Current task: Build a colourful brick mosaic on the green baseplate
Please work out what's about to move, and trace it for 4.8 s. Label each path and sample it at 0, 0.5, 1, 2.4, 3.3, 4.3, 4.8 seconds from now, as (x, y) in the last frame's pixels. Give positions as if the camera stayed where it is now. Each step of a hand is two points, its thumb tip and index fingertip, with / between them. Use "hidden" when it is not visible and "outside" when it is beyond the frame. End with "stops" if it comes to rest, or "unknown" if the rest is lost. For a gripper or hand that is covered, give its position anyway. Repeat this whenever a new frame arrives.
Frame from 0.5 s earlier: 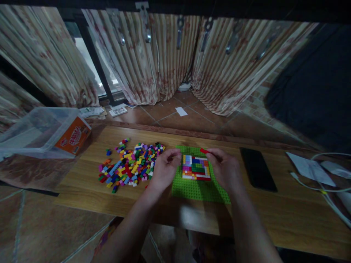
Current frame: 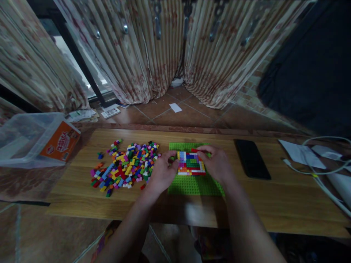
small light blue brick: hidden hidden hidden (157, 175) (166, 165) (187, 158) (186, 157)
left hand: (179, 160)/(180, 155) (180, 161)/(182, 156) (180, 162)/(182, 155) (139, 149)/(139, 145) (142, 151)/(146, 148) (150, 153)/(155, 154) (151, 154)/(156, 153)
right hand: (199, 151)/(195, 151) (193, 153)/(189, 153) (192, 154)/(188, 154) (199, 143)/(196, 145) (167, 167)/(163, 167) (191, 159)/(185, 158) (191, 157)/(184, 157)

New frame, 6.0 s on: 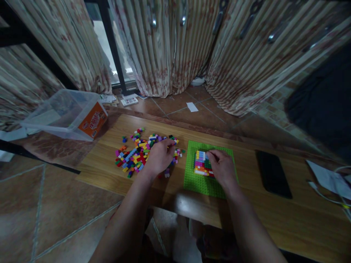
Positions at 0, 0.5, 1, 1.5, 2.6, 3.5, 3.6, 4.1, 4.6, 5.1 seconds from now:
small white brick: (167, 175) (167, 175) (166, 176) (178, 162) (186, 157) (168, 184) (168, 184) hidden hidden hidden
left hand: (173, 148)/(177, 147) (161, 139)/(163, 135) (150, 134)/(150, 128) (170, 147)/(173, 148) (193, 157)/(189, 162) (148, 149)/(153, 149) (140, 147)/(146, 145) (149, 154)/(153, 150) (151, 154)/(155, 150) (181, 158)/(177, 157)
right hand: (208, 153)/(206, 155) (219, 148)/(213, 148) (164, 179)/(165, 172) (179, 164)/(177, 159) (189, 158)/(190, 155) (174, 164)/(171, 162) (174, 164)/(172, 163) (164, 185)/(161, 187) (167, 175)/(164, 177) (179, 156)/(178, 156)

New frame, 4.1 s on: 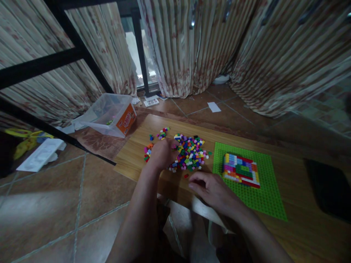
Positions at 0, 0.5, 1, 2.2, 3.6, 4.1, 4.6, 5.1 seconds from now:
dark green brick: hidden hidden hidden hidden (186, 145) (209, 154) (213, 154) (210, 153)
left hand: (176, 152)/(179, 148) (177, 151)/(181, 148) (214, 158)/(207, 157) (185, 152)/(186, 152) (185, 148)/(184, 144) (215, 159)/(207, 156) (189, 148)/(192, 145) (198, 144)/(199, 143)
right hand: (191, 184)/(188, 186) (195, 174)/(191, 176) (210, 156)/(208, 155) (205, 165)/(201, 162) (205, 162)/(200, 163) (207, 158)/(206, 155) (217, 154)/(213, 152) (210, 158)/(209, 150)

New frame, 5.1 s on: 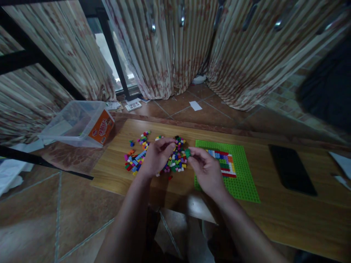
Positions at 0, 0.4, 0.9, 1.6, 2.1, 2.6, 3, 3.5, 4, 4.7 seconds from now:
dark green brick: (188, 153) (191, 158) (232, 151) (223, 155) (222, 155) (220, 155) (223, 154) (223, 158) stops
left hand: (176, 146)/(178, 144) (192, 155)/(190, 153) (201, 158)/(201, 157) (203, 160)/(203, 161) (203, 160)/(203, 162) (203, 161)/(203, 163) (202, 159)/(202, 160) (178, 139)/(175, 138) (146, 131)/(147, 132) (101, 136)/(101, 138)
right hand: (188, 158)/(187, 151) (191, 161)/(187, 156) (238, 155)/(233, 151) (228, 156)/(224, 154) (226, 148)/(225, 148) (221, 151)/(219, 152) (228, 148)/(223, 150) (252, 139)/(240, 143) (182, 170)/(178, 170) (145, 184)/(137, 180)

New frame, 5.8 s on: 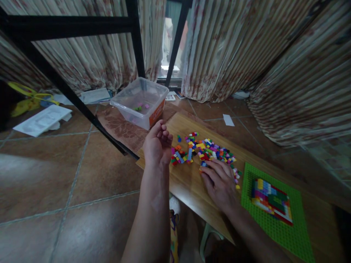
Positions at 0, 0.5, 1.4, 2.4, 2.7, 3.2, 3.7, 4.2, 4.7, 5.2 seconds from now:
dark blue brick: hidden hidden (233, 162) (242, 166) (239, 166) (233, 165) hidden hidden hidden hidden
small yellow brick: hidden hidden hidden (236, 164) (233, 163) (226, 163) (222, 165) (220, 161) hidden hidden
left hand: (161, 121)/(161, 121) (166, 121)/(167, 121) (231, 167)/(235, 167) (249, 172)/(241, 168) (247, 172)/(239, 165) (228, 171)/(231, 164) (222, 170)/(226, 160) (217, 169)/(224, 160) (200, 163)/(208, 157) (197, 155)/(203, 152)
right hand: (204, 174)/(199, 170) (218, 164)/(217, 162) (239, 165)/(236, 160) (252, 167)/(242, 167) (245, 167)/(239, 163) (238, 167)/(230, 164) (231, 167)/(224, 165) (234, 167)/(227, 167) (227, 170)/(223, 166) (216, 180)/(214, 180)

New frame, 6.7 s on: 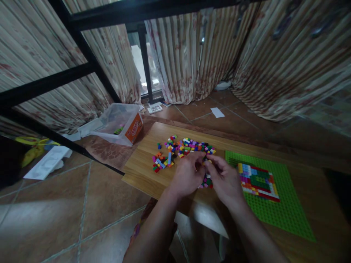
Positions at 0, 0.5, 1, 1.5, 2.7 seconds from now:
pile of loose colourful bricks: (185, 154) (185, 154) (188, 159) (190, 159) (192, 158)
left hand: (201, 168)/(210, 157) (157, 159)/(161, 152) (169, 166)/(169, 160) (172, 166)/(172, 161) (177, 163)/(175, 158)
right hand: (207, 162)/(204, 158) (201, 166)/(202, 163) (202, 166)/(202, 162) (202, 166)/(201, 164) (201, 166)/(200, 165)

